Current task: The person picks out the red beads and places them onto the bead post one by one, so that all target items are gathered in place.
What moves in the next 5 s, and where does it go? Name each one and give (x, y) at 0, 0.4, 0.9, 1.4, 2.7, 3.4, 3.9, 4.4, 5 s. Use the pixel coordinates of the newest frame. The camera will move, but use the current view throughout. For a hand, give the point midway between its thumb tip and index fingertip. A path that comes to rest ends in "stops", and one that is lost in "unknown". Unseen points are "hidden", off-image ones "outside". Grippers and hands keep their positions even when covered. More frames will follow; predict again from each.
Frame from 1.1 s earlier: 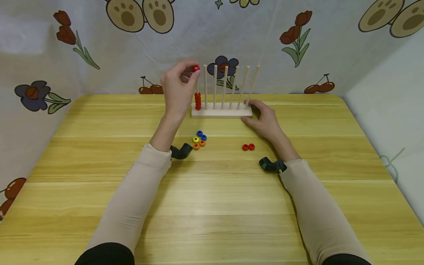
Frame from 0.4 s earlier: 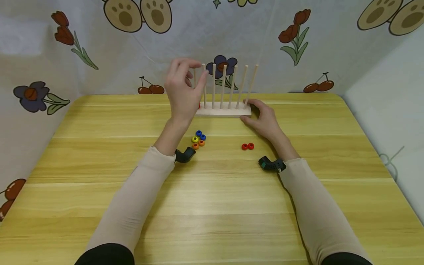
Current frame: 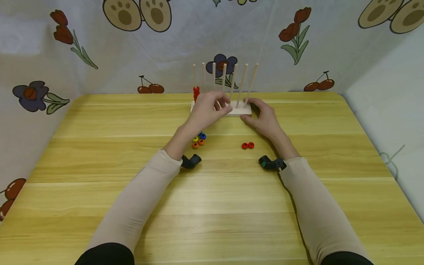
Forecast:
red bead: (244, 146) (244, 146) (244, 146) (244, 146) (238, 119) (194, 64) (193, 65) (193, 65) (195, 72)
left hand: (233, 104) (237, 123) (247, 136) (251, 145) (243, 121) (200, 63) (198, 63) (199, 63) (200, 67)

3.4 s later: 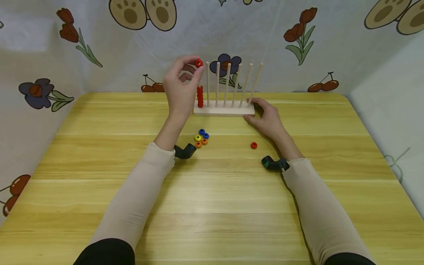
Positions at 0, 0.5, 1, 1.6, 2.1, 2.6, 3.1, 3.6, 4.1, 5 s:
red bead: (199, 63) (198, 65) (198, 65) (199, 72) (199, 78) (199, 85) stops
red bead: (254, 145) (254, 145) (254, 145) (254, 145) (254, 145) (254, 145) (254, 145) (254, 147) (250, 133) (208, 57)
left hand: (205, 62) (203, 62) (204, 62) (204, 66) (221, 73) (237, 114) (252, 138) (259, 149) (256, 137) (217, 57)

